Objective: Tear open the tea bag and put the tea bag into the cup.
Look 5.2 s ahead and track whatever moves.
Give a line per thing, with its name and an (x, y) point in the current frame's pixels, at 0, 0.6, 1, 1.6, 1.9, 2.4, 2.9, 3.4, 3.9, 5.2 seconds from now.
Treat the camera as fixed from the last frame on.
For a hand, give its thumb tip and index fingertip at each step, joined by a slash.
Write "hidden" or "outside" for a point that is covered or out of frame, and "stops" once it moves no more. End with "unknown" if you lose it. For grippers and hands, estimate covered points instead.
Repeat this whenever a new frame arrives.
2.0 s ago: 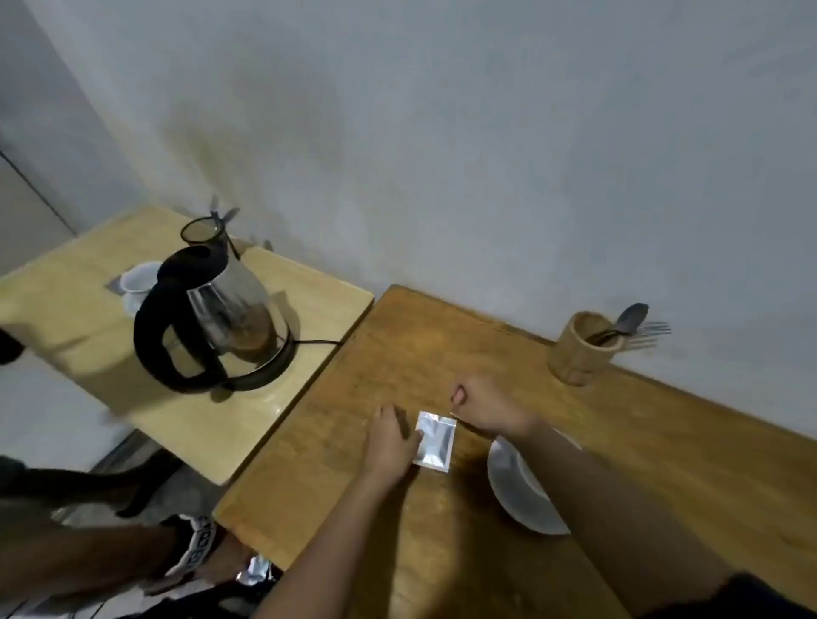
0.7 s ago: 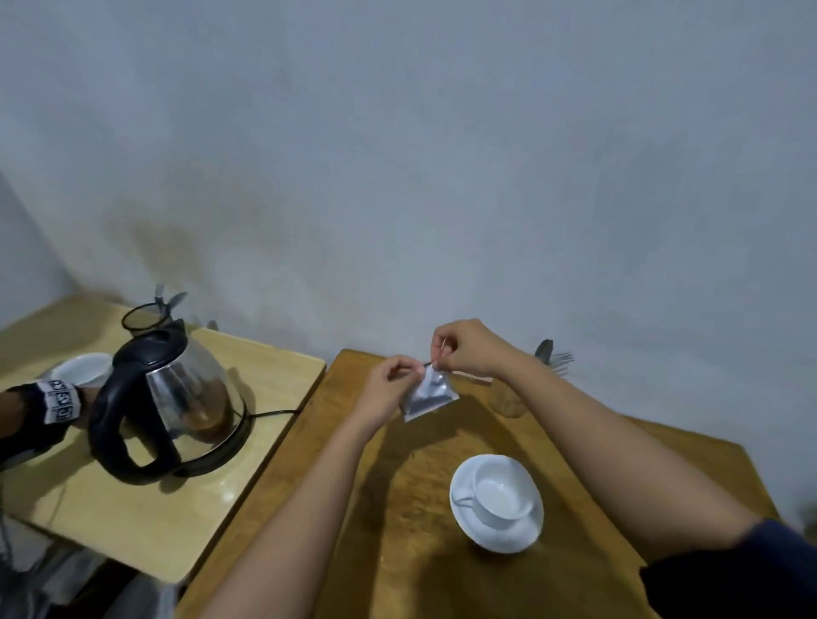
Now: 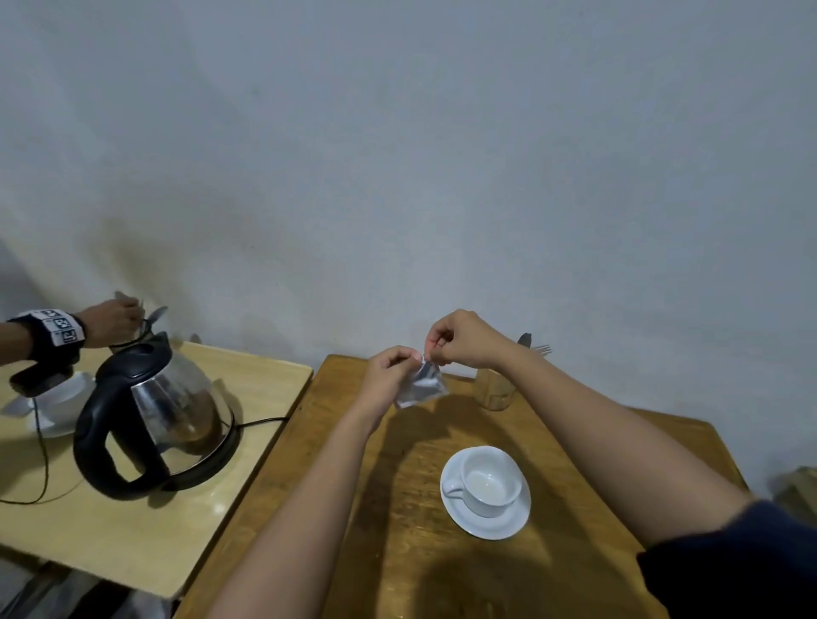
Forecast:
silver foil tea sachet: (421, 385) (373, 391) (328, 385) (319, 419) (344, 420) (462, 393) (542, 405) (521, 445) (501, 462) (495, 468)
left hand: (419, 358)/(425, 361) (367, 372)/(374, 364) (318, 365)/(321, 368) (307, 398)/(310, 398) (334, 398)/(338, 396) (455, 370)/(458, 369) (526, 404)/(527, 390) (513, 431)/(521, 424) (483, 455)/(491, 453) (488, 453)/(490, 449)
right hand: (435, 354)/(428, 357) (380, 375)/(375, 377) (374, 407)/(374, 412) (386, 501)/(373, 506) (376, 494)/(369, 498) (456, 413)/(464, 418) (557, 412)/(560, 410) (538, 442)/(541, 438) (510, 444)/(502, 443) (504, 457)/(508, 462)

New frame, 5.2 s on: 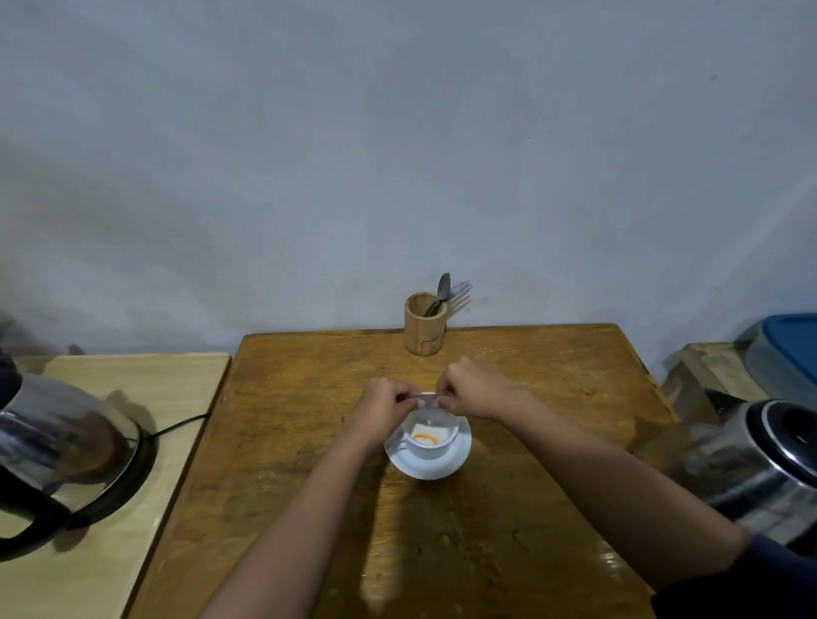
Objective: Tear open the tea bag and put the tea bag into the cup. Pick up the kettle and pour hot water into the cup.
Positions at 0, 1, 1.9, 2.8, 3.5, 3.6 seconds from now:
silver foil tea sachet: (430, 413) (326, 466) (322, 513) (313, 516) stops
steel electric kettle with black handle: (743, 475) (743, 475) (743, 475) (743, 475) (775, 509) (779, 509)
left hand: (421, 400)/(424, 396) (312, 465)/(303, 469) (315, 517)/(311, 490) (392, 444)/(389, 445) (397, 431)/(398, 433) (396, 432)/(399, 432)
right hand: (437, 400)/(442, 404) (343, 450)/(340, 458) (338, 527)/(329, 508) outside outside outside

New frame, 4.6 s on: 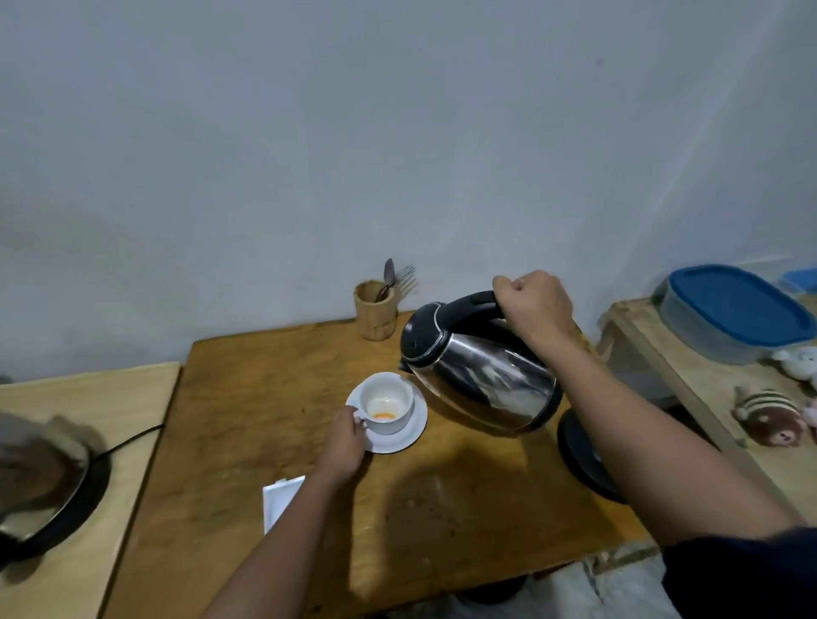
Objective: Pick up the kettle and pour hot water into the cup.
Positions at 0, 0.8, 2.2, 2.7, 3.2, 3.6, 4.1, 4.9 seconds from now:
steel electric kettle with black handle: (483, 370) (465, 333) (462, 336) (462, 334) (461, 328) (461, 324) (462, 329) (464, 334)
right hand: (503, 280)/(519, 308) (423, 270)/(446, 288) (413, 279)/(435, 294) (409, 277)/(431, 292) (406, 273)/(428, 289) (405, 268)/(428, 284) (404, 273)/(426, 289) (405, 277)/(428, 293)

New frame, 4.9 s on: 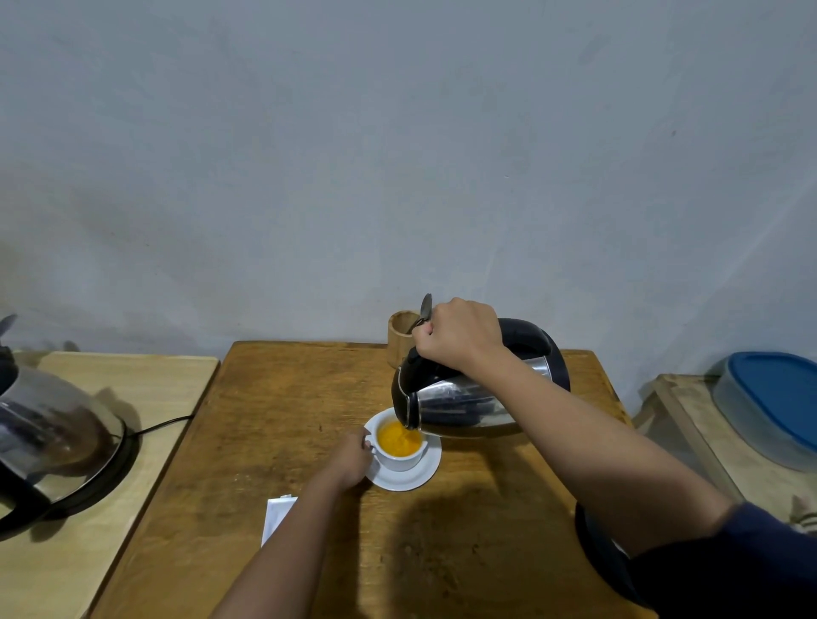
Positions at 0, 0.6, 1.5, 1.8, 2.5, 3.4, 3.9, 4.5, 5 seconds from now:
steel electric kettle with black handle: (477, 387) (476, 380) (473, 376) (470, 377) (501, 416) (683, 498) (693, 508) (693, 523) (701, 529)
left hand: (371, 441)/(377, 438) (371, 439)/(379, 447) (367, 440)/(372, 439) (366, 441)/(370, 439) (367, 443)/(372, 441) (366, 443)/(363, 429) stops
right hand: (427, 321)/(447, 341) (425, 317)/(446, 336) (419, 315)/(438, 331) (417, 317)/(436, 333) (533, 321)/(542, 351) outside/(812, 531) outside outside outside

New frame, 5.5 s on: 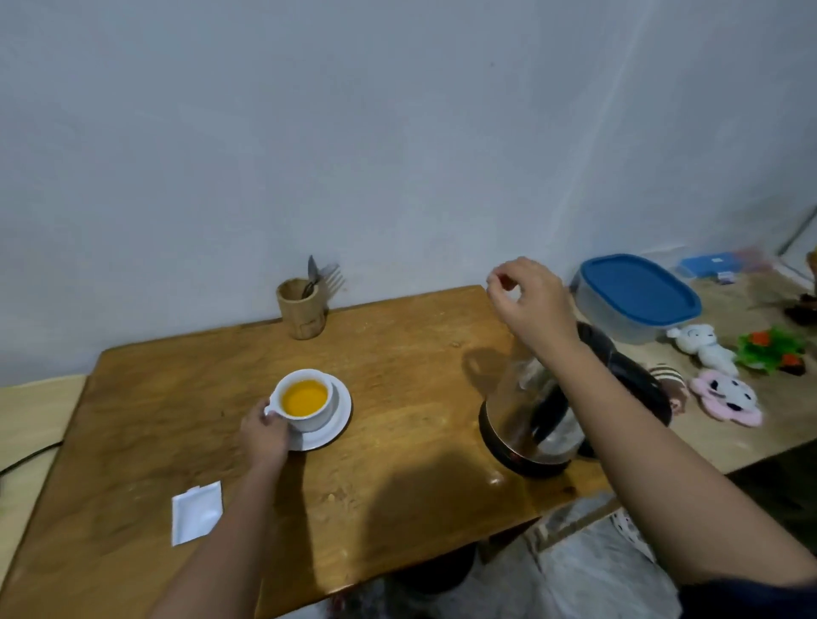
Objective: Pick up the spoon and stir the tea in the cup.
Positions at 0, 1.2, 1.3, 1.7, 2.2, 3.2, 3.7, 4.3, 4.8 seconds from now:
metal spoon: (313, 274) (312, 270) (312, 269) (306, 282) (284, 240) (311, 380) (299, 384) (292, 376) (303, 385)
right hand: (493, 277)/(491, 283) (306, 289)/(311, 288) (307, 289)/(314, 286) (306, 289)/(311, 291) (280, 235)/(285, 240) (330, 359)/(330, 365) (316, 358)/(310, 367) (289, 356)/(288, 362) (301, 350)/(297, 359)

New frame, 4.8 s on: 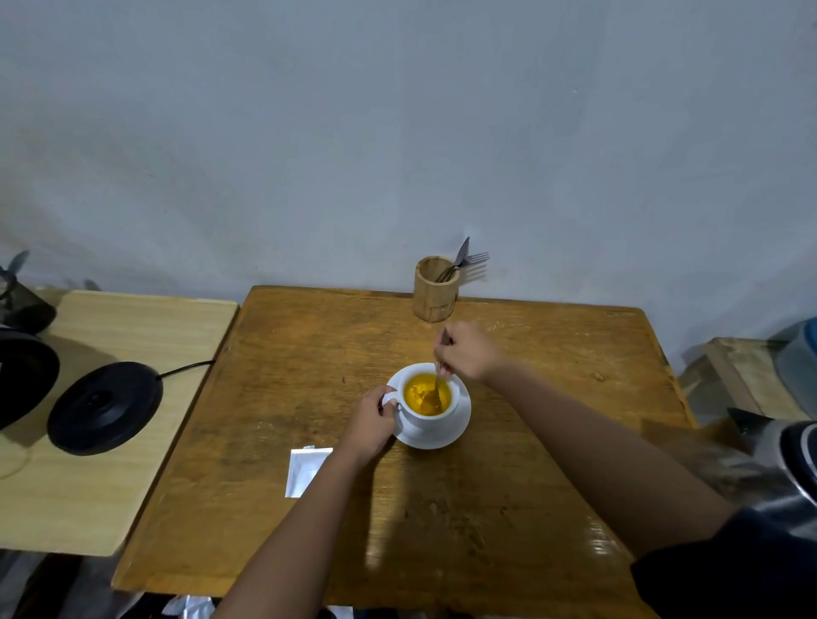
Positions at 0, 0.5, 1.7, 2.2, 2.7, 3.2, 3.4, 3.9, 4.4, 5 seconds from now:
metal spoon: (435, 385) (431, 384) (428, 394) (434, 383) (425, 381) (420, 394) (424, 379) (418, 393) (432, 385) (424, 384)
right hand: (441, 347)/(436, 356) (433, 352)/(431, 360) (424, 376)/(419, 380) (433, 365)/(429, 365) (424, 363)/(420, 365) (420, 371)/(415, 372) (420, 366)/(417, 370) (421, 379)/(416, 383) (433, 374)/(428, 375) (427, 372)/(418, 374)

